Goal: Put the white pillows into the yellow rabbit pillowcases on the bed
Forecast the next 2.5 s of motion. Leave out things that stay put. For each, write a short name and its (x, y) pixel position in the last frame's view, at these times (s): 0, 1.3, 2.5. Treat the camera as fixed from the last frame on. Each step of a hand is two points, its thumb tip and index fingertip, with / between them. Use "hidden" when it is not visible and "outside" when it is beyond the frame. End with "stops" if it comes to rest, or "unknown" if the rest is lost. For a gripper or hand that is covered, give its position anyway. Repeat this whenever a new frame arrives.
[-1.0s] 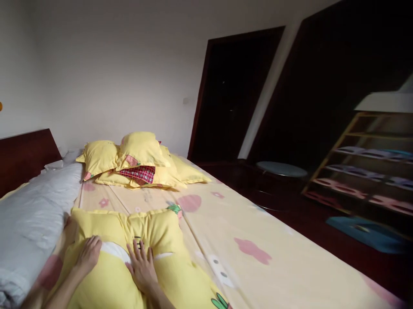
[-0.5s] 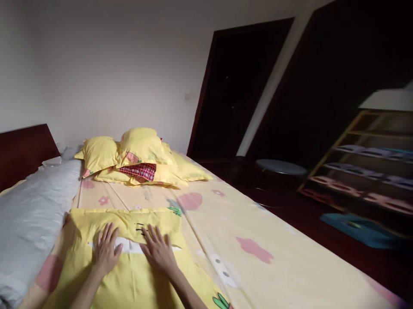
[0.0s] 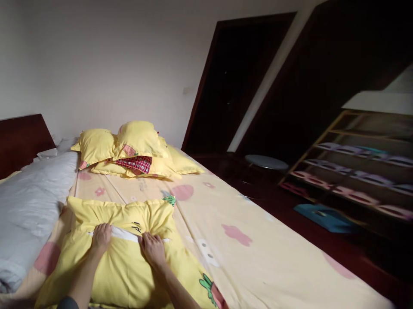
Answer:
left hand: (110, 227)/(110, 231) (107, 244)/(111, 246) (116, 241)/(114, 225)
right hand: (141, 235)/(141, 237) (140, 251)/(138, 251) (132, 236)/(135, 222)

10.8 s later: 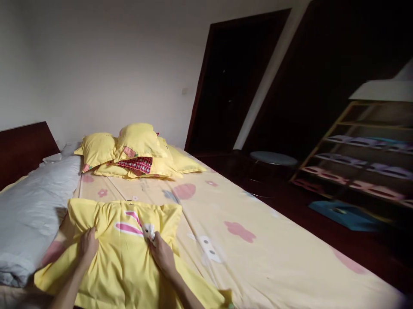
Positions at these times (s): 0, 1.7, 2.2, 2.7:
right hand: (152, 239)/(150, 240) (180, 254)/(185, 257) (167, 241)/(168, 240) (191, 249)/(194, 242)

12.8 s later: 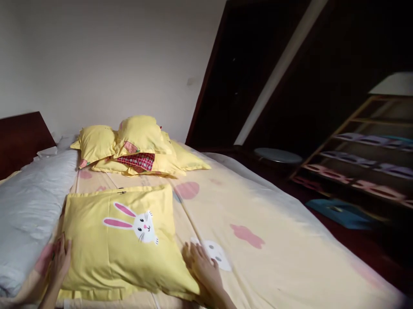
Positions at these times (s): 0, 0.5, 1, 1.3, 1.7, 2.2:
pillow in yellow rabbit pillowcase: (121, 240) (121, 241) (121, 242) (122, 234) (121, 225) (121, 228)
right hand: (193, 251)/(190, 241) (136, 243)/(137, 227) (181, 251)/(180, 240) (117, 218)/(115, 205) (151, 205)/(151, 201) (163, 203)/(164, 201)

